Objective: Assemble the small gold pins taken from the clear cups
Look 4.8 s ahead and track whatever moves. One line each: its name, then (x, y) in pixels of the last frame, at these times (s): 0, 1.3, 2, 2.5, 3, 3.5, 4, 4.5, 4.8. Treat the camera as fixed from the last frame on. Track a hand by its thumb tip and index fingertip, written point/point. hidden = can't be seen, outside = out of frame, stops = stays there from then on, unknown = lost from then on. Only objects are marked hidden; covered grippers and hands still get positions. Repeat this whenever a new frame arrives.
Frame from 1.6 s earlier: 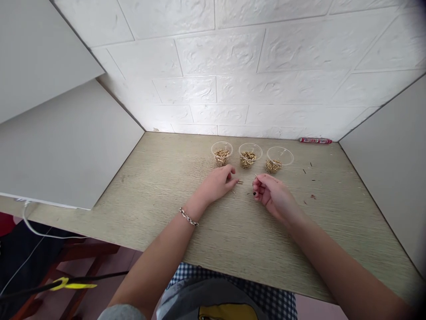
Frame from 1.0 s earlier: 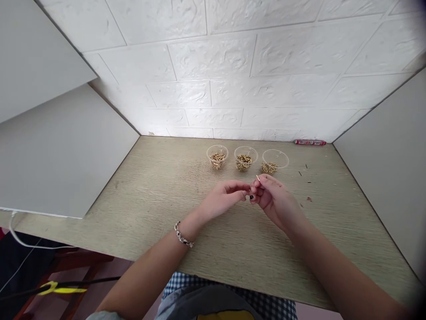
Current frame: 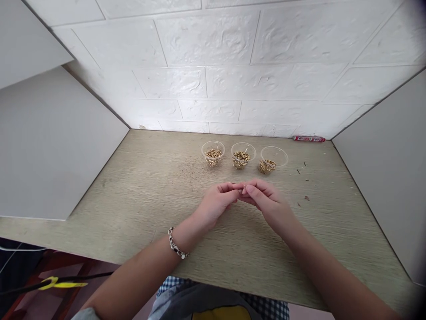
small gold pin: hidden (256, 205) (253, 206) (251, 201) (262, 192) (260, 193) (268, 189) (254, 195) (252, 197)
small gold pin: hidden (250, 205) (249, 205) (247, 201) (243, 189) (243, 190) (251, 196) stops
left hand: (244, 192)/(245, 192) (248, 204)/(249, 215) (249, 200)/(248, 215) (247, 198)/(246, 212) (242, 186)/(244, 197) (243, 187)/(248, 194) (253, 195)/(251, 199) (246, 191)/(244, 197) (250, 194)/(246, 198)
right hand: (246, 186)/(244, 196) (257, 205)/(260, 222) (253, 205)/(255, 220) (252, 202)/(252, 216) (265, 193)/(259, 205) (261, 194)/(259, 206) (267, 188)/(266, 200) (259, 197)/(262, 209) (256, 199)/(258, 212)

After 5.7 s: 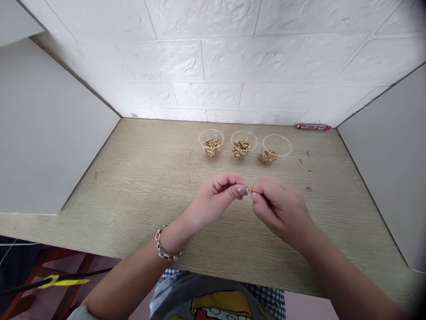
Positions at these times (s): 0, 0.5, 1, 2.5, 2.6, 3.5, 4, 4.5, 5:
left hand: (248, 187)/(246, 193) (247, 189)/(244, 193) (248, 182)/(246, 184) (250, 186)/(248, 192) (251, 187)/(248, 192) (248, 188)/(246, 194) (247, 191)/(247, 196) (242, 191)/(244, 195) (244, 191)/(247, 192)
right hand: (255, 196)/(259, 207) (255, 195)/(258, 207) (251, 187)/(251, 196) (255, 194)/(254, 204) (255, 194)/(254, 205) (254, 192)/(255, 204) (255, 196)/(261, 208) (255, 196)/(259, 207) (253, 193)/(255, 204)

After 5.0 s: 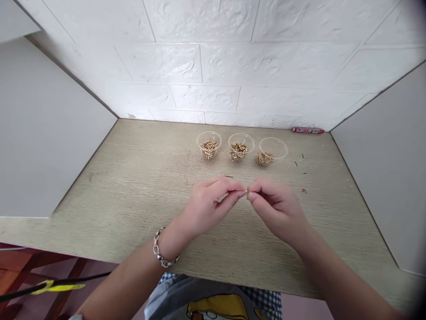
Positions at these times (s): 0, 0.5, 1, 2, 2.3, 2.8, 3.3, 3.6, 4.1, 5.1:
small gold pin: (248, 192) (255, 188) (262, 186) (251, 188) (248, 192) (248, 194) (248, 192) (249, 192) (250, 191) (259, 191)
small gold pin: (245, 191) (237, 177) (242, 183) (239, 181) (244, 189) (245, 192) (245, 192) (246, 191) (248, 190) (243, 189)
left hand: (241, 192)/(244, 193) (237, 177)/(238, 183) (243, 183)/(242, 188) (239, 182)/(239, 177) (246, 189)/(244, 188) (248, 191)/(245, 193) (246, 192)/(246, 195) (248, 191)/(246, 192) (248, 190)/(246, 193) (243, 186)/(240, 204)
right hand: (250, 195)/(252, 206) (255, 190)/(252, 200) (261, 188)/(260, 199) (253, 192)/(256, 203) (250, 195)/(248, 206) (250, 198)/(247, 209) (250, 198)/(253, 209) (252, 195)/(251, 206) (252, 194)/(253, 206) (259, 195)/(255, 204)

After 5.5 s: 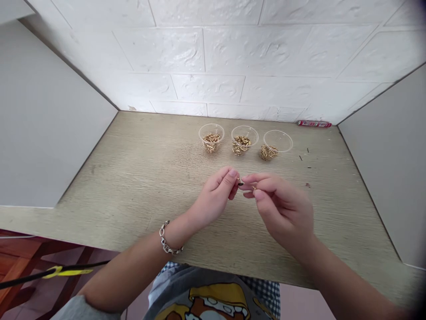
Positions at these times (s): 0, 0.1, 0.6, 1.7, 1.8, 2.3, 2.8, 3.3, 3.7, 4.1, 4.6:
small gold pin: (254, 188) (256, 187) (248, 189) (244, 187) (244, 187) (246, 187) stops
small gold pin: (238, 179) (240, 178) (245, 187) stops
left hand: (239, 170)/(236, 189) (241, 170)/(236, 190) (249, 177)/(242, 197) (244, 177)/(238, 194) (244, 177)/(237, 194) (246, 177)/(240, 195) (244, 178)/(236, 191) (245, 178)/(238, 193) (245, 179)/(238, 192) (244, 174)/(237, 191) (246, 175)/(239, 192)
right hand: (256, 194)/(252, 200) (257, 192)/(255, 204) (250, 194)/(250, 205) (248, 192)/(251, 204) (247, 193)/(251, 205) (249, 191)/(249, 203) (248, 189)/(251, 201) (248, 190)/(253, 202) (249, 190)/(253, 203) (247, 188)/(247, 198) (251, 189)/(250, 200)

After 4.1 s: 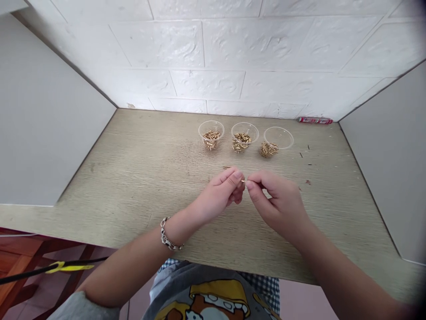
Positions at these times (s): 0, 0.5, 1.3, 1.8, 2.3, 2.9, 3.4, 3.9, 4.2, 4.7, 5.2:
left hand: (243, 170)/(237, 188) (246, 172)/(238, 189) (249, 174)/(239, 192) (247, 176)/(240, 195) (245, 175)/(237, 193) (244, 174)/(237, 193) (244, 176)/(237, 194) (247, 179)/(241, 194) (247, 182)/(240, 196) (246, 188)/(238, 197) (246, 183)/(237, 195)

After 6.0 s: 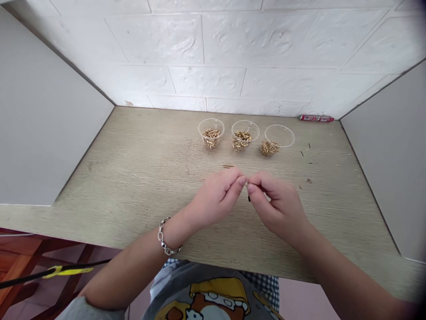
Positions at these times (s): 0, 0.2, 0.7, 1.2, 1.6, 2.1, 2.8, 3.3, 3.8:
small gold pin: (246, 184) (245, 184) (234, 181) (223, 178) (223, 178) (223, 178) (223, 178) (223, 178) hidden
left hand: (247, 178)/(238, 193) (247, 179)/(238, 193) (235, 163)/(233, 180) (216, 151)/(215, 153) (224, 158)/(225, 154) (212, 168)/(217, 174) (216, 170)/(222, 172) (216, 172)/(222, 173) (218, 173)/(222, 173)
right hand: (249, 187)/(253, 199) (249, 187)/(252, 199) (255, 175)/(256, 187) (263, 156)/(264, 163) (260, 157)/(261, 165) (245, 163)/(248, 169) stops

